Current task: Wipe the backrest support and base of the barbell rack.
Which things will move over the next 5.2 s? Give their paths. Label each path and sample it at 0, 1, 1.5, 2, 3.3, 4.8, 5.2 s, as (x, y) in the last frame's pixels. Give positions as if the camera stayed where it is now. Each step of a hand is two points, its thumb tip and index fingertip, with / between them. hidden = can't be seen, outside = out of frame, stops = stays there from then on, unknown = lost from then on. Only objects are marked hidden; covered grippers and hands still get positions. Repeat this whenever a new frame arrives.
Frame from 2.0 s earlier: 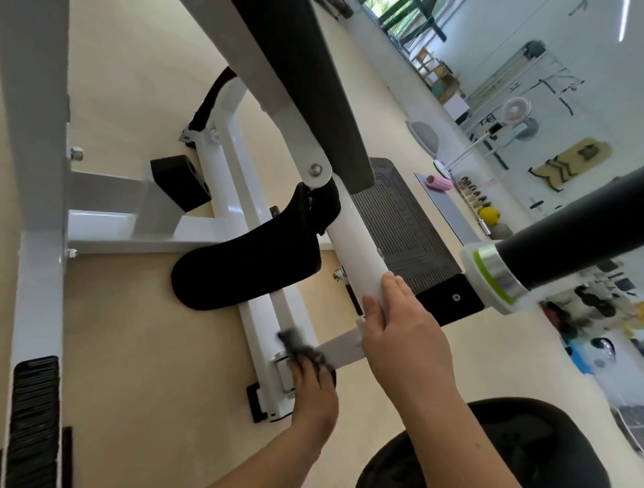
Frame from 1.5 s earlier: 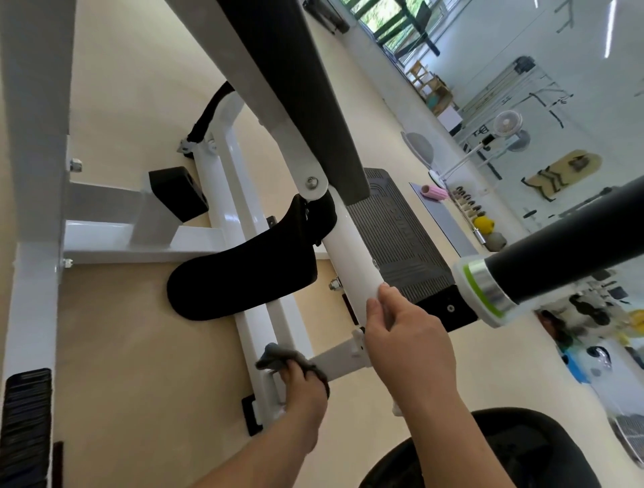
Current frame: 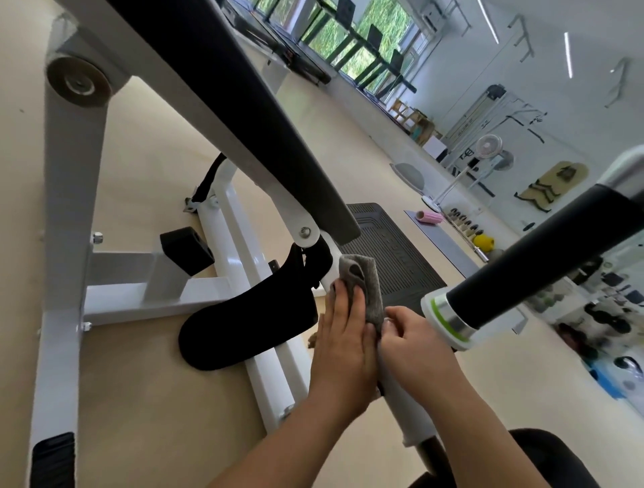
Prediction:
grey cleaning cloth: (362, 282) (380, 327) (292, 282) (321, 256) (290, 221) (136, 105) (92, 139)
left hand: (365, 324)/(354, 284) (377, 382)/(381, 330) (288, 257)/(291, 266) (240, 241)/(248, 236) (210, 216)/(215, 217) (4, 94)/(10, 75) outside/(14, 90)
right hand: (383, 321)/(378, 326) (412, 379)/(409, 341) (316, 288)/(326, 267) (328, 261)/(328, 257) (279, 232)/(295, 217) (124, 100)/(172, 84) unknown

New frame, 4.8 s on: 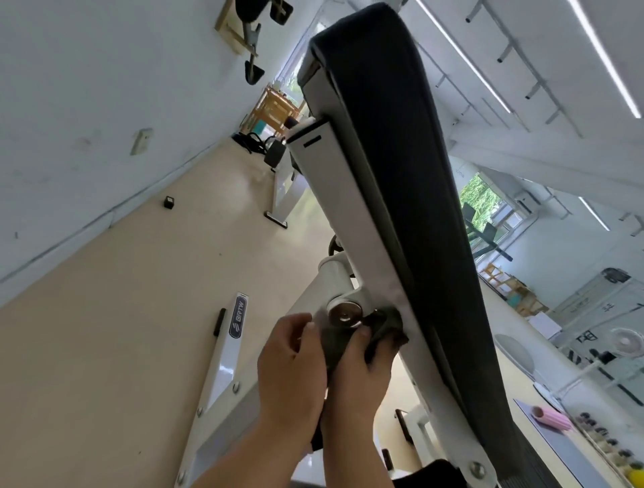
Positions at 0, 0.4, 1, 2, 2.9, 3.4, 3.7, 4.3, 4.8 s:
grey cleaning cloth: (370, 330) (337, 352) (282, 388) (311, 336) (285, 344) (225, 436) (195, 465) (145, 482) (167, 485)
left hand: (310, 324)/(321, 316) (286, 318)/(312, 318) (279, 384)/(292, 374) (234, 380)/(243, 374) (198, 437)/(197, 417) (175, 468)/(177, 450) outside/(157, 481) (149, 485)/(151, 459) (179, 480)/(175, 458)

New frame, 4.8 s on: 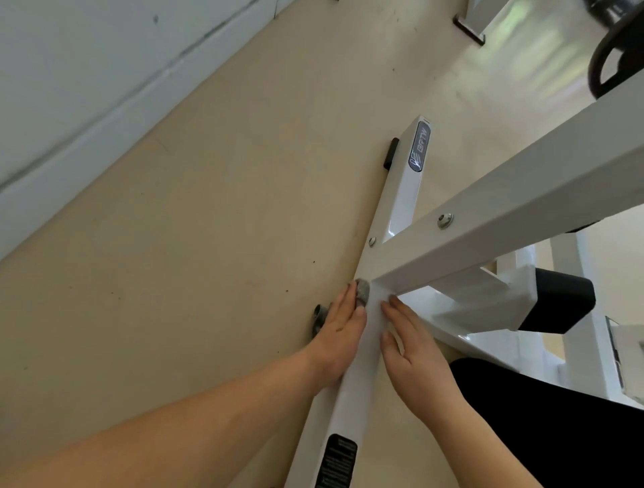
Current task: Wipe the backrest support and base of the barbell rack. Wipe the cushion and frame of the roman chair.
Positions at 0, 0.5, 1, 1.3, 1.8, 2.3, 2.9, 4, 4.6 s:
grey cleaning cloth: (344, 302) (332, 350) outside outside (328, 404) outside outside hidden hidden
left hand: (358, 303)/(351, 280) (349, 363)/(340, 323) outside/(323, 458) outside (336, 428)/(336, 382) outside/(468, 470) unknown
right hand: (384, 332)/(382, 300) (383, 358)/(390, 327) (354, 422)/(369, 380) (362, 447)/(380, 403) (388, 436)/(399, 394) outside/(500, 459) outside unknown

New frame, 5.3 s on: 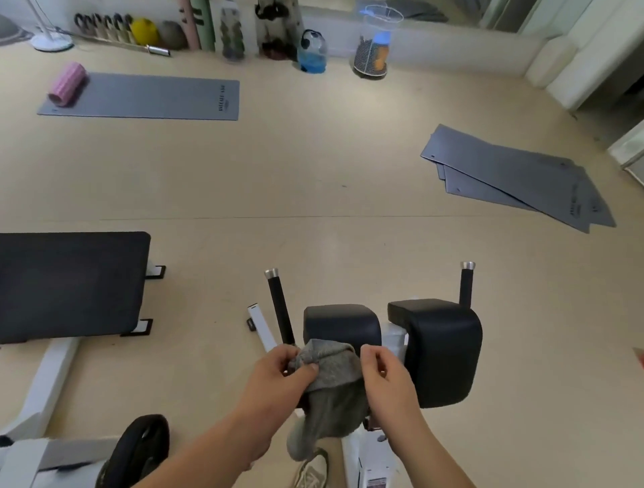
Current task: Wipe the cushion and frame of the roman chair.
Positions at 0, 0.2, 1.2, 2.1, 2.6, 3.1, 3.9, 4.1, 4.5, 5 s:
grey cleaning cloth: (330, 387) (369, 350) (386, 313) (393, 323) (390, 325) (386, 329) (389, 328) (389, 326) (388, 324) (395, 349)
left hand: (311, 367)/(311, 366) (372, 346)/(374, 340) (368, 313)/(356, 297) (365, 317)/(355, 299) (367, 314)/(354, 302) (370, 314)/(354, 302) (369, 315)/(354, 304) (369, 315)/(353, 304) (369, 314)/(354, 303) (370, 315)/(354, 308)
right hand: (363, 344)/(357, 349) (384, 334)/(384, 314) (386, 312)/(384, 303) (391, 334)/(377, 319) (392, 334)/(389, 329) (381, 322)/(376, 323) (390, 332)/(384, 326) (381, 324)/(372, 317) (392, 330)/(386, 322) (392, 356)/(397, 339)

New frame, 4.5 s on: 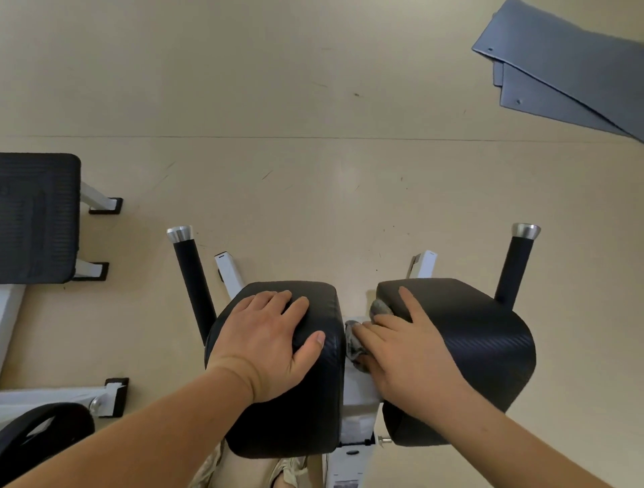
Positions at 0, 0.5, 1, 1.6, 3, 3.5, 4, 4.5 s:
grey cleaning cloth: (360, 337) (366, 383) (365, 384) (369, 387) (371, 374) (366, 388) (367, 383) (350, 422)
left hand: (320, 330)/(306, 295) (320, 332)/(306, 304) (321, 333)/(308, 303) (321, 331)/(308, 306) (321, 333)/(309, 302) (321, 332)/(308, 302) (321, 333)/(306, 311) (320, 334)/(302, 316)
right hand: (363, 354)/(360, 331) (357, 398)/(373, 363) (338, 399)/(363, 363) (346, 398)/(373, 365) (345, 386)/(368, 349) (326, 395)/(370, 364) (317, 381)/(360, 348) (326, 413)/(351, 392)

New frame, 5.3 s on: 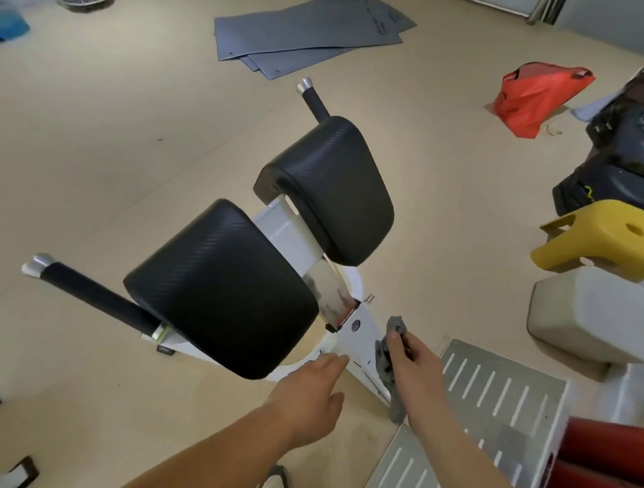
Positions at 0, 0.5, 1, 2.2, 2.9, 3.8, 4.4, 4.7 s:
grey cleaning cloth: (389, 362) (365, 322) (370, 338) (371, 341) (402, 377) (415, 399) (382, 345) (370, 341)
left hand: (343, 390)/(350, 350) (327, 347)/(320, 329) (328, 335)/(334, 328) (347, 350)/(347, 342) (364, 376)/(374, 354) (380, 378)/(387, 356) (353, 370)/(354, 371) (350, 358)/(348, 363)
right hand: (393, 334)/(393, 360) (355, 332)/(363, 309) (358, 344)/(362, 323) (353, 350)/(358, 326) (391, 381)/(405, 362) (406, 402)/(419, 387) (369, 350)/(379, 327) (354, 346)/(366, 325)

